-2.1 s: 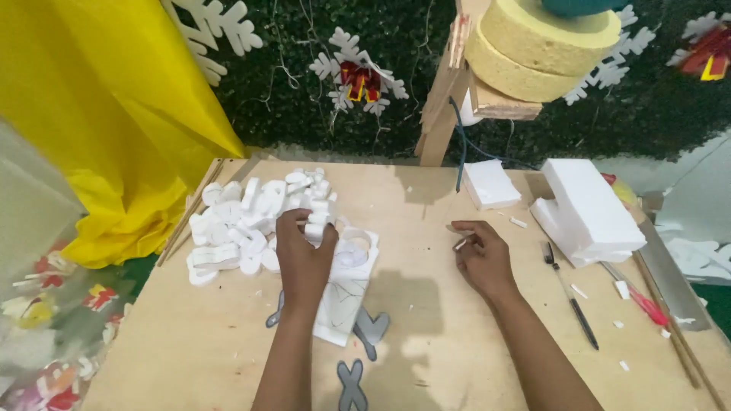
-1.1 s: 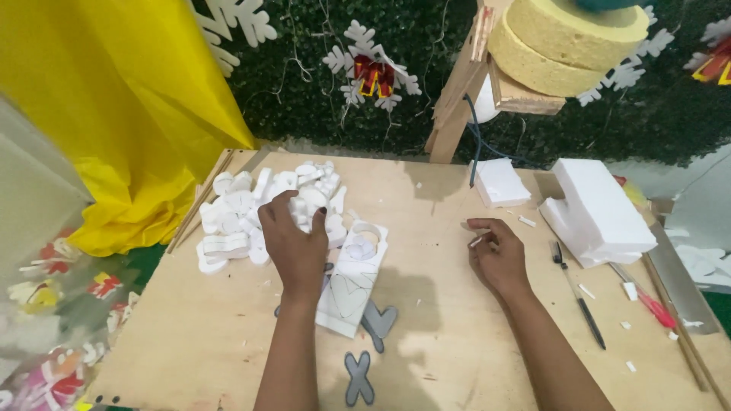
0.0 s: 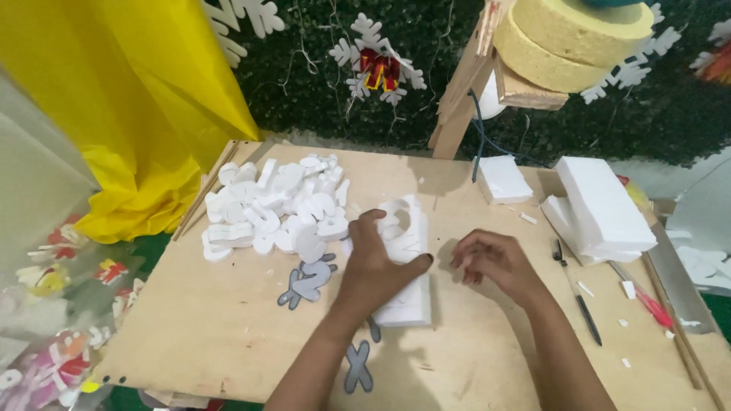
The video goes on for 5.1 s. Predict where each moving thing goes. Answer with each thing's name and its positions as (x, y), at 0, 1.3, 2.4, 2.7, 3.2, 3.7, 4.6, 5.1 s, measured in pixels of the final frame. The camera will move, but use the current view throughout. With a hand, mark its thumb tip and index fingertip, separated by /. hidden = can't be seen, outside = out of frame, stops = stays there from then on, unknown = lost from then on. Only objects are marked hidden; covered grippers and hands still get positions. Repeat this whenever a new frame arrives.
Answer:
white foam block with traced letters and a cut-out hole: (403, 260) (450, 259) (448, 252) (448, 252) (449, 251) (450, 251) (452, 246) (451, 243)
left hand: (430, 261)/(384, 215) (426, 282)/(422, 237) (426, 276)/(419, 233) (426, 275)/(420, 231) (426, 274)/(421, 230) (428, 271)/(421, 228) (427, 265)/(421, 222) (427, 261)/(420, 217)
right hand: (464, 261)/(455, 254) (468, 294)/(471, 249) (469, 282)/(470, 240) (470, 281)/(471, 240) (469, 280)/(473, 240) (470, 279)/(473, 239) (471, 274)/(475, 233) (471, 273)/(478, 230)

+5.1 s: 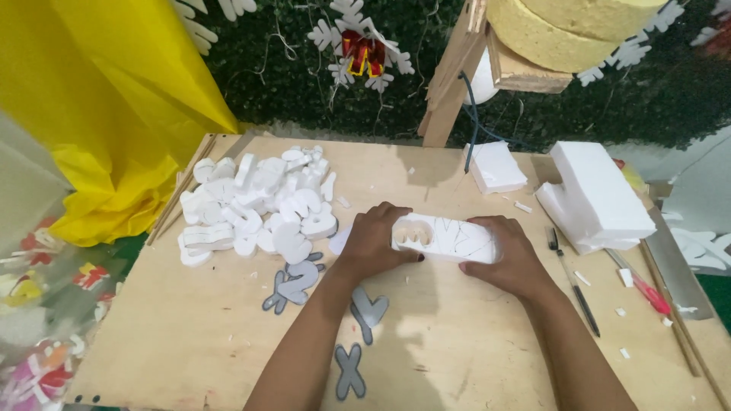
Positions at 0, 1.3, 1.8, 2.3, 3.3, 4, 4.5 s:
white foam block with traced letters and a cut-out hole: (444, 237) (442, 231) (444, 229) (440, 227) (441, 223) stops
left hand: (419, 257)/(411, 211) (417, 253)/(403, 195) (400, 207)/(385, 182) (389, 202)/(378, 182) stops
right hand: (465, 268)/(471, 223) (461, 261)/(471, 216) (462, 260)/(472, 216) (462, 257)/(472, 214) (461, 255)/(471, 211) (460, 252)/(473, 209) (461, 249)/(475, 207)

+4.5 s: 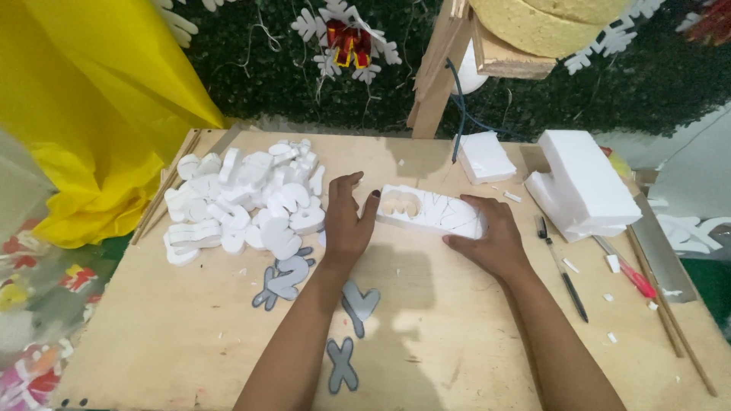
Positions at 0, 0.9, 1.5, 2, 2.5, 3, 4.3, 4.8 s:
left hand: (372, 195)/(360, 177) (371, 194)/(360, 177) (371, 194)/(360, 178) (371, 195)/(360, 179) (382, 202)/(375, 182) (393, 216)/(396, 203) (410, 229)/(392, 185) (411, 229)/(393, 186)
right hand: (450, 241)/(464, 199) (446, 239)/(463, 200) (444, 237)/(463, 201) (444, 236)/(463, 199) (445, 234)/(462, 196) (445, 232)/(459, 193) (442, 235)/(451, 195) (440, 238)/(449, 196)

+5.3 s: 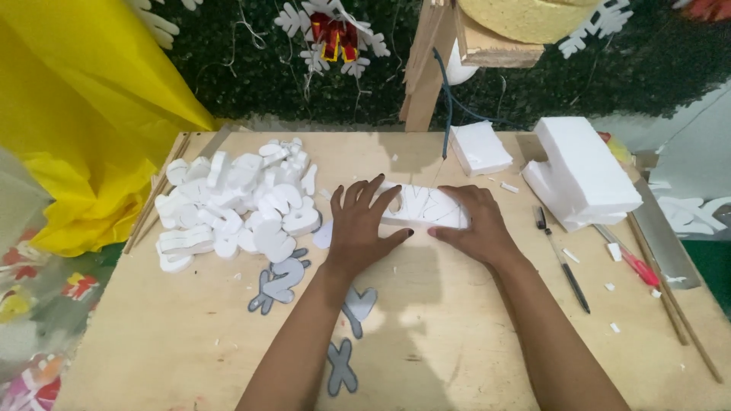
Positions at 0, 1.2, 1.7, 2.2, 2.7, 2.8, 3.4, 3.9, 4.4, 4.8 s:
white foam block with traced letters and a cut-out hole: (419, 205) (418, 210) (417, 211) (418, 213) (418, 215) (418, 216) (418, 218) stops
left hand: (408, 233)/(399, 190) (410, 234)/(396, 191) (413, 235)/(397, 190) (414, 236)/(397, 191) (413, 239)/(398, 197) (413, 239)/(398, 197) (411, 242)/(399, 200) (410, 245)/(399, 203) stops
right hand: (435, 234)/(440, 190) (432, 236)/(434, 191) (432, 237)/(433, 192) (431, 239)/(432, 194) (430, 242)/(431, 196) (432, 243)/(431, 198) (431, 245)/(431, 200) stops

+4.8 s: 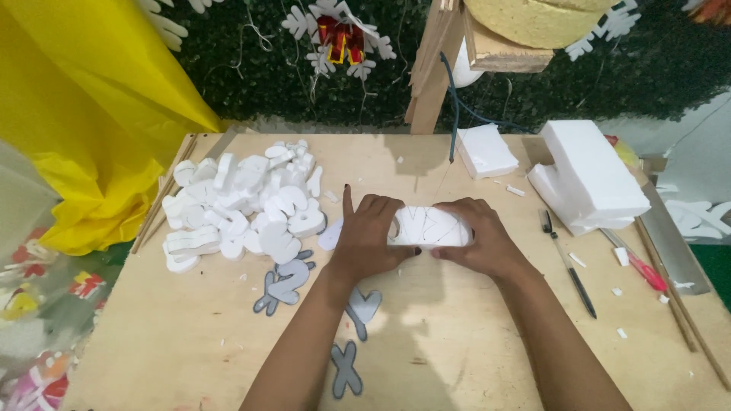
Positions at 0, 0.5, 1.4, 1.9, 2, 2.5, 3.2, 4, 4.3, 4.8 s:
right hand: (434, 252)/(436, 206) (433, 254)/(435, 208) (433, 258)/(435, 211) (435, 261)/(437, 215) (435, 262)/(438, 216) (435, 265)/(438, 219) (433, 270)/(439, 225) (441, 270)/(445, 223) (443, 265)/(445, 220) (443, 263)/(446, 218)

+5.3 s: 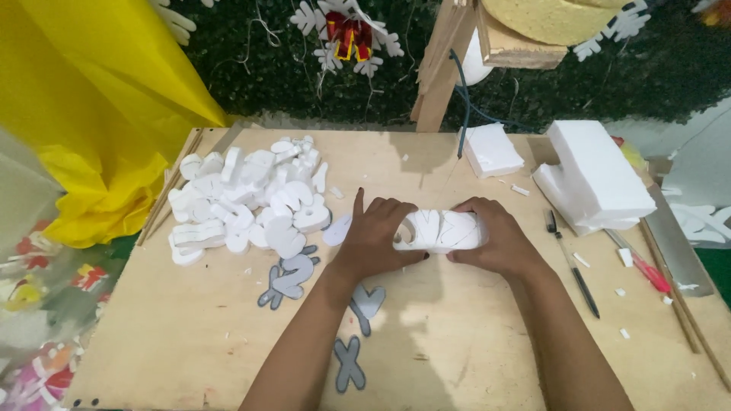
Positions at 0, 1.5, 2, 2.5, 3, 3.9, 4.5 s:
right hand: (452, 257)/(456, 215) (435, 252)/(439, 209) (435, 247)/(440, 204) (435, 245)/(441, 200) (435, 246)/(434, 201) (434, 244)/(433, 199) (435, 250)/(436, 206)

